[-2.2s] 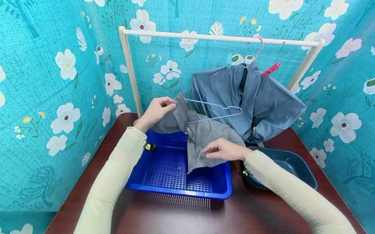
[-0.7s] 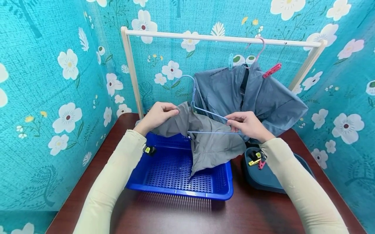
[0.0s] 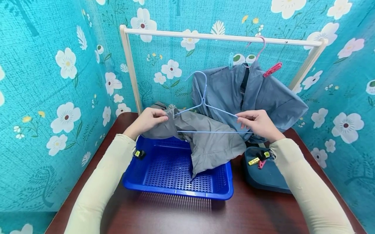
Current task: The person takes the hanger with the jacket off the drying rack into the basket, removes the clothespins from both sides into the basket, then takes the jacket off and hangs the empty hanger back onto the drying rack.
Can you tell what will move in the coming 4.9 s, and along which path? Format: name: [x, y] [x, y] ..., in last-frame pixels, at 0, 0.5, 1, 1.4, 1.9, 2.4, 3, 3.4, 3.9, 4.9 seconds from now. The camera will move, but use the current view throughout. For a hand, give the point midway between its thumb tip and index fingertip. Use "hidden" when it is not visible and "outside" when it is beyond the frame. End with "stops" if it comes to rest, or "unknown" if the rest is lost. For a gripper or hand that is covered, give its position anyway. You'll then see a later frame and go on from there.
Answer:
light blue wire hanger: [204, 113] [209, 113] [218, 112] [222, 100] [213, 98] [210, 96] [206, 89] [202, 86] [196, 75] [180, 69]
gray jacket: [198, 134] [198, 135] [197, 136] [193, 135] [192, 136] stops
left hand: [171, 119] [166, 124] [163, 130] [163, 144] [175, 159] [174, 141] [139, 97] [138, 90] [140, 95] [140, 95]
right hand: [240, 118] [247, 118] [259, 117] [262, 113] [250, 110] [248, 109] [243, 103] [239, 99] [232, 89] [213, 83]

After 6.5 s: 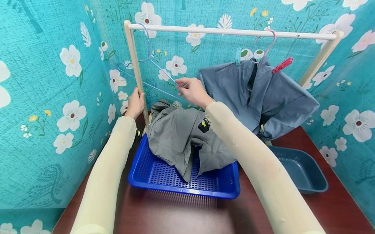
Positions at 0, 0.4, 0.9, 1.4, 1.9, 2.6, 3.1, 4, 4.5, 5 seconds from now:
left hand: [145, 93] [145, 93] [147, 99] [159, 115] [166, 115] [181, 120] [181, 113] [174, 126] [183, 118] [193, 121]
right hand: [179, 84] [179, 91] [203, 96] [243, 117] [250, 133] [237, 127] [227, 128] [228, 127] [223, 118] [208, 128]

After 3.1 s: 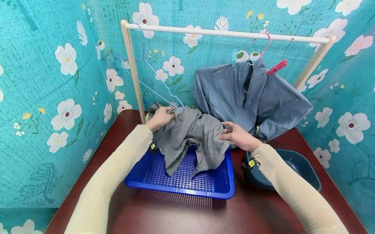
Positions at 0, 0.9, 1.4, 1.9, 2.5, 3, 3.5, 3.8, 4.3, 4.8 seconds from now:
gray jacket: [190, 133] [191, 137] [191, 138] [188, 137] [184, 137] [184, 139] [182, 138] [180, 140] stops
left hand: [177, 113] [171, 126] [179, 118] [190, 121] [179, 135] [170, 127] [182, 119] [183, 117] [178, 123] [180, 124]
right hand: [223, 129] [224, 128] [219, 119] [205, 129] [207, 129] [210, 118] [199, 116] [195, 120] [200, 125] [200, 122]

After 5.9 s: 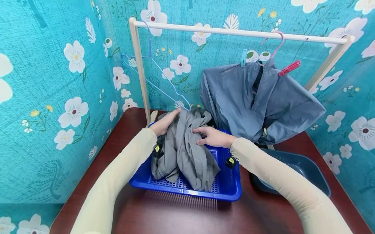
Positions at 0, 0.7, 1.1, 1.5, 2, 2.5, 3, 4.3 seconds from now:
left hand: [184, 114] [187, 114] [186, 135] [175, 114] [178, 118] [178, 120] [177, 115] [183, 137]
right hand: [197, 136] [201, 137] [203, 135] [212, 116] [208, 118] [205, 114] [199, 133] [205, 139]

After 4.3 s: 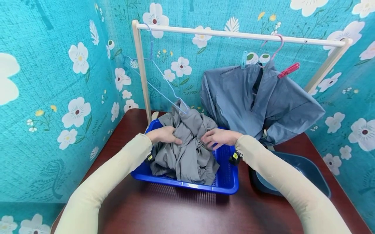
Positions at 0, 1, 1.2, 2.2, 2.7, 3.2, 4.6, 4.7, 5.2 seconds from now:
gray jacket: [186, 146] [187, 146] [187, 145] [186, 152] stops
left hand: [184, 138] [185, 115] [186, 112] [178, 127] [188, 139] [187, 144] [187, 161] [187, 159] [183, 134]
right hand: [206, 140] [204, 122] [205, 121] [194, 135] [192, 149] [194, 153] [191, 152] [191, 151] [202, 141]

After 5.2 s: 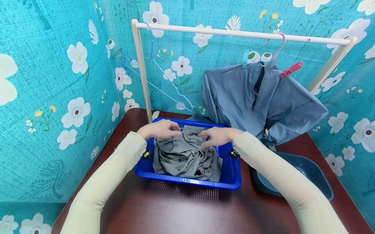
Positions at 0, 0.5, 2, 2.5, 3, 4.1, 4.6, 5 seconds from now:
left hand: [184, 134] [162, 109] [151, 96] stops
right hand: [202, 141] [220, 138] [307, 95] [308, 100] [307, 105] [319, 96] [319, 101] [314, 109]

